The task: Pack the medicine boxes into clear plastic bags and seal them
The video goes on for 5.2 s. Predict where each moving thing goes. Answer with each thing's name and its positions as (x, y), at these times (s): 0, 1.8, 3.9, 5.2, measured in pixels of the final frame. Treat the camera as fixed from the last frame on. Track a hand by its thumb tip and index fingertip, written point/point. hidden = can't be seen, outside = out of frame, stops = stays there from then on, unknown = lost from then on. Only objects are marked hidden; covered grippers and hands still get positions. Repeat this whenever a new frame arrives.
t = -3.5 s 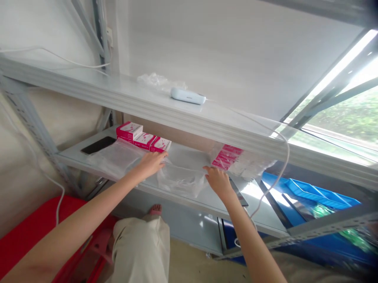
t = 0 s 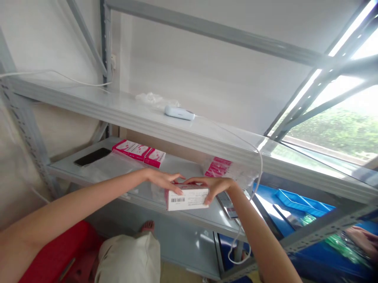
pink and white medicine box: (187, 197) (173, 185) (167, 183) (165, 187)
clear plastic bag: hidden (173, 188) (167, 178) (165, 183)
left hand: (181, 195)/(185, 180) (161, 193)/(159, 200) (160, 158)/(162, 164) (169, 169)/(172, 167)
right hand: (204, 207)/(183, 185) (188, 188)/(183, 186) (182, 164)/(178, 168) unknown

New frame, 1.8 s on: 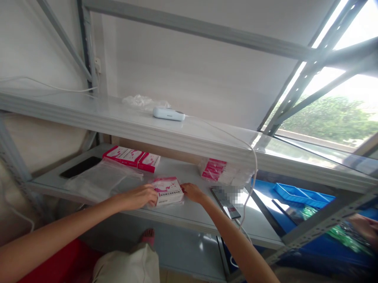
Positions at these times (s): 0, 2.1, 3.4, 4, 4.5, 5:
pink and white medicine box: (168, 191) (161, 189) (159, 194) (159, 195) (157, 197) (159, 194)
clear plastic bag: (169, 193) (162, 183) (159, 188) stops
left hand: (155, 201)/(153, 209) (152, 163)/(155, 169) (162, 174)/(165, 171) (159, 179)/(160, 180) (154, 175)/(158, 177) (148, 178)/(152, 173)
right hand: (184, 192)/(179, 190) (176, 167)/(173, 172) unknown

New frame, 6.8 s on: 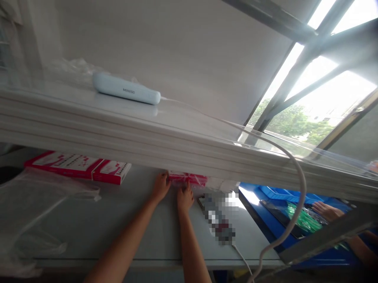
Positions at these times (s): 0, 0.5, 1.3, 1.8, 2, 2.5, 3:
pink and white medicine box: (178, 178) (177, 174) (171, 175) stops
clear plastic bag: (178, 178) (177, 175) (173, 174) (170, 176) stops
clear plastic bag: (41, 212) (41, 212) (41, 212) (50, 208) (42, 211) (81, 206) (117, 217)
left hand: (169, 181)/(169, 174) (169, 182)/(172, 176) (79, 203)/(75, 198) outside outside outside (96, 278)/(121, 248)
right hand: (181, 189)/(188, 180) (181, 189)/(182, 183) (171, 190)/(172, 187) (71, 219)/(71, 197) (56, 203)/(48, 192) (83, 226)/(96, 207) (136, 229)/(131, 217)

